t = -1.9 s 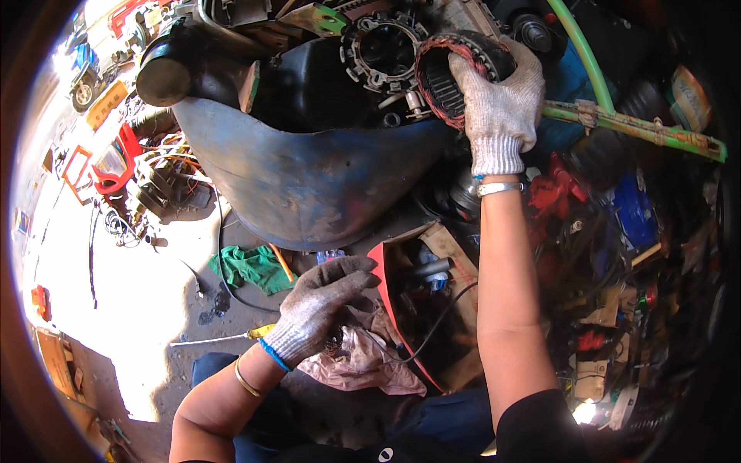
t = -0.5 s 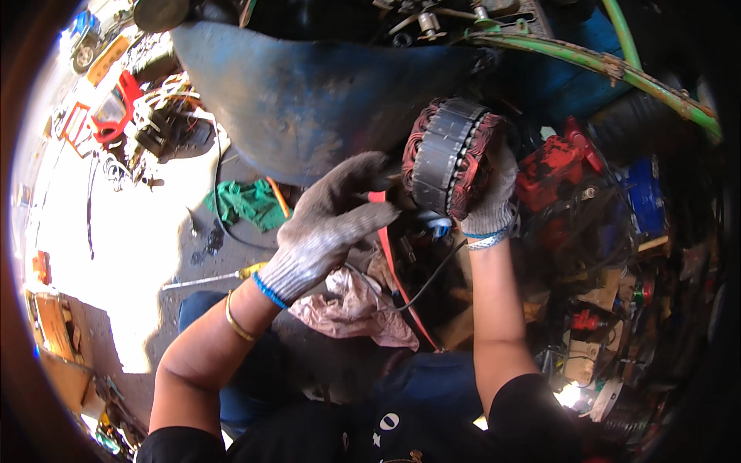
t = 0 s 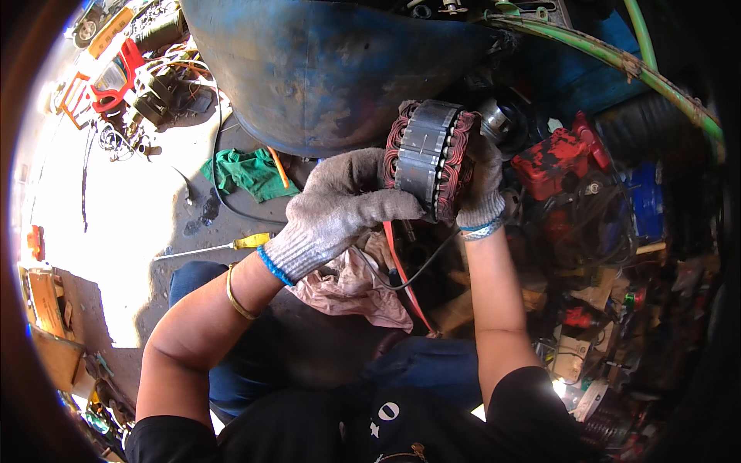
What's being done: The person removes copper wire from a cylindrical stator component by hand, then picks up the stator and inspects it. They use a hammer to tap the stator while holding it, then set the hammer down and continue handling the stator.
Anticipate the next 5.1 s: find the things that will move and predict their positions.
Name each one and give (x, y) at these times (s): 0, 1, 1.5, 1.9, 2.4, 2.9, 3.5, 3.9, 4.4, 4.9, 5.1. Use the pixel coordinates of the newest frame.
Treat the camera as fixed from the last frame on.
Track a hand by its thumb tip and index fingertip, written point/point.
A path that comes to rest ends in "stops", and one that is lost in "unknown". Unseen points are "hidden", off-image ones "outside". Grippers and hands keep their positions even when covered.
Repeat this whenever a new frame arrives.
cylindrical stator with copper windings: (428, 160) (421, 169) (424, 157) (428, 156) (422, 158) (417, 155) stops
left hand: (418, 209)/(413, 179) (404, 224)/(406, 196) (395, 202)/(401, 168) (397, 199)/(396, 153) (414, 214)/(386, 149) (414, 215)/(377, 148) (407, 228)/(369, 141) (402, 226)/(370, 143) (406, 230)/(381, 145) (407, 217)/(366, 137) (403, 215)/(360, 133)
right hand: (463, 135)/(441, 119) (422, 154)/(411, 127) (466, 129)/(443, 107) (460, 124)/(443, 100) (440, 124)/(432, 103) (444, 136)/(428, 88) (439, 155)/(439, 81) (431, 156)/(440, 80) (435, 152)/(432, 89) (427, 167)/(433, 85) (422, 170)/(432, 83)

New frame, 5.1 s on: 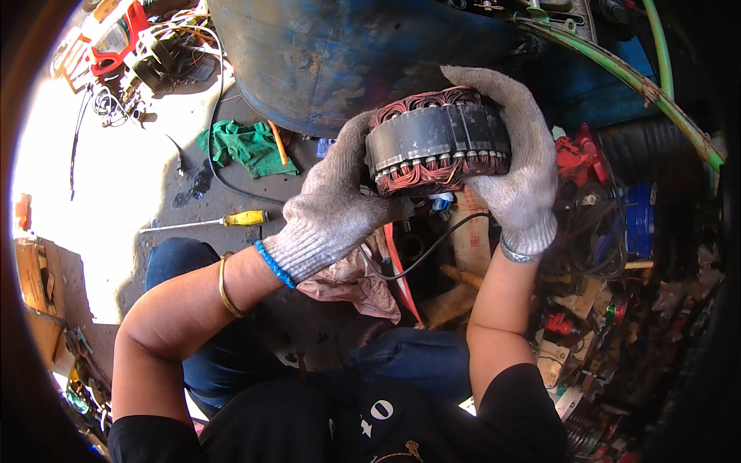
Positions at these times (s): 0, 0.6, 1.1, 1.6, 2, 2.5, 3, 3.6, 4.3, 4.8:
cylindrical stator with copper windings: (437, 142) (425, 148) (407, 147) (405, 166) (394, 166) (387, 167) (370, 163) (362, 166) (316, 211) (390, 366)
bundle of loose copper wire: hidden hidden (344, 251) (350, 268) (345, 275) (353, 275) (359, 269) (352, 277) (343, 307) (343, 441)
left hand: (416, 204)/(377, 114) (417, 203)/(391, 127) (388, 179)/(382, 154) (385, 204)/(415, 216) (384, 181)/(421, 213) (389, 195)/(425, 214) (375, 177)/(417, 203) (368, 188)/(411, 217) (332, 236)/(363, 243) (365, 379)/(393, 408)
right hand: (444, 160)/(468, 73) (434, 165)/(446, 81) (420, 165)/(433, 83) (459, 120)/(439, 99) (439, 115)/(415, 101) (420, 115)/(398, 104) (400, 122)/(380, 112) (393, 131)/(375, 117) (341, 195)/(342, 169) (402, 374)/(436, 323)

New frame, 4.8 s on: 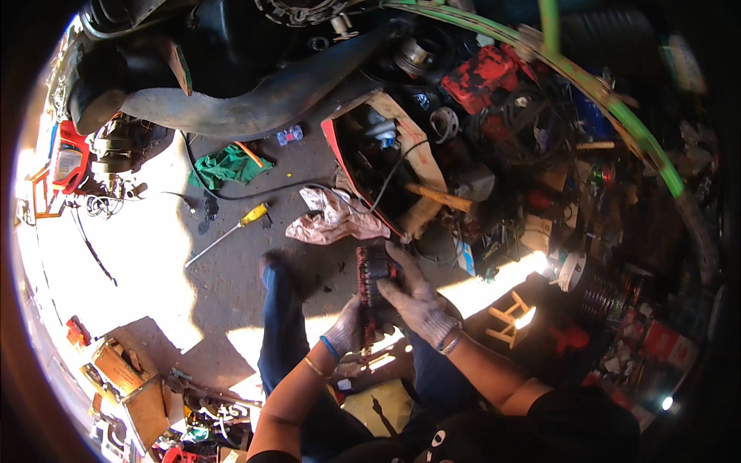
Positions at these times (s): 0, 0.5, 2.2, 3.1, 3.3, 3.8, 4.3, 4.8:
cylindrical stator with copper windings: (375, 278) (475, 388) (541, 306) (512, 370) (515, 356) (525, 311) (511, 312) (501, 324)
left hand: (367, 289)/(391, 302) (435, 394)/(422, 374) (541, 320)/(535, 309) (515, 365)/(510, 368) (518, 357)/(511, 362) (529, 316)/(522, 316) (519, 318)/(515, 318) (509, 332)/(505, 329)
right hand: (377, 282)/(391, 246) (492, 389)/(490, 358) (578, 354)/(574, 349) (576, 334)/(573, 332) (578, 325)/(574, 324) (557, 300)/(553, 297) (509, 321)/(507, 322) (521, 316)/(520, 318)

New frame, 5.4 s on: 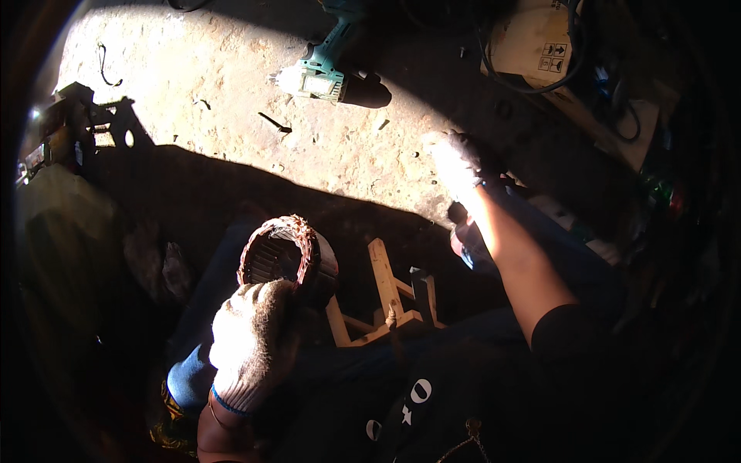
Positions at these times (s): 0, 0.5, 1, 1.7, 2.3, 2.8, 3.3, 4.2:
cylindrical stator with copper windings: (287, 260) (293, 292) (297, 292) (286, 296) (269, 301) (255, 287) (281, 294) (324, 251)
left hand: (301, 316)/(291, 291) (316, 336)/(301, 317) (324, 341)/(307, 318) (319, 347)/(300, 327) (290, 343)/(280, 331) (286, 341)/(275, 328) (294, 298)/(320, 300) (348, 266)/(341, 259)
right hand: (435, 139)/(443, 142) (401, 135)/(411, 136) (384, 104)/(376, 114) (277, 133)/(285, 110) (219, 89)/(227, 79) (220, 102)/(222, 101) (358, 157)/(349, 158) (677, 224)/(673, 198)

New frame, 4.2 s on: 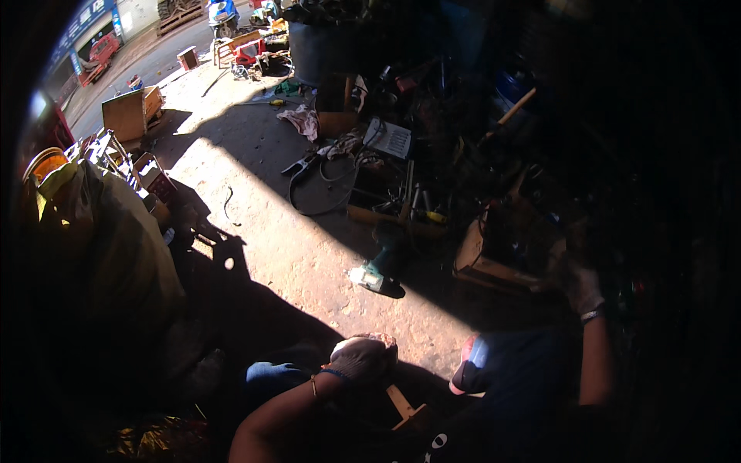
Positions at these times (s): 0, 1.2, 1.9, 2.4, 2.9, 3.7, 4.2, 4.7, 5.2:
cylindrical stator with copper windings: (368, 351) (389, 323) (394, 325) (395, 318) (410, 307) (418, 297) (419, 308) stops
bundle of loose copper wire: hidden hidden hidden hidden hidden hidden (357, 357) (361, 331) (347, 304)
metal-handled hammer: hidden hidden (547, 280) (434, 340) (456, 308) (433, 302) (424, 299) (426, 301) (443, 272)
left hand: (382, 359)/(377, 360) (396, 334)/(391, 333) (403, 324)/(396, 321) (392, 332)/(383, 329) (412, 323)/(402, 318) (411, 295)/(397, 286) (347, 297)/(346, 265) (359, 276)/(361, 256) (347, 251)/(346, 239)
right hand: (565, 266)/(558, 260) (558, 422)/(560, 417) (540, 335)/(520, 332) (438, 360)/(437, 362) (455, 336)/(453, 343) (432, 335)/(431, 337) (424, 318)/(423, 322) (436, 325)/(433, 334) (450, 293)/(444, 303)

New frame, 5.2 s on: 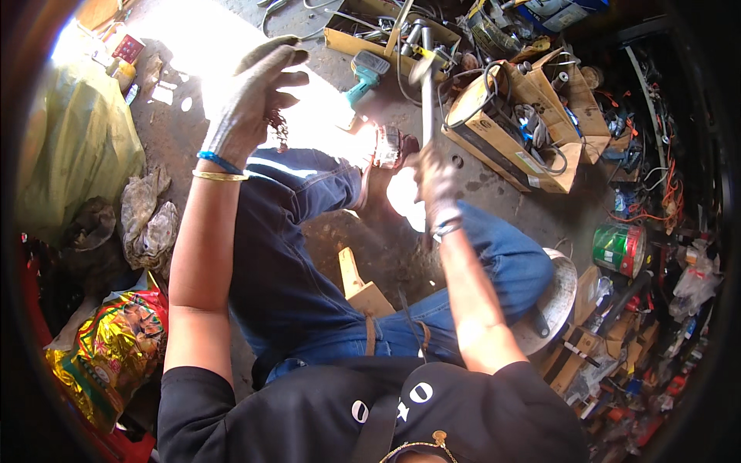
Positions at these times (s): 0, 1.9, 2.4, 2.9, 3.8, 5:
bundle of loose copper wire: (278, 127) (259, 110) (265, 118) (284, 118) stops
metal-handled hammer: (428, 116) (520, 92) (446, 119) (450, 109) (444, 115) (419, 111)
left hand: (282, 51)/(290, 41) (248, 58)/(263, 29) (235, 66)/(269, 30) (267, 58)/(285, 26) (243, 62)/(277, 26) (268, 54)/(286, 30)
right hand: (432, 145)/(422, 157) (511, 107)/(491, 125) (440, 156)/(423, 178) (454, 142)/(434, 168) (433, 155)/(415, 182) (418, 146)/(406, 169)

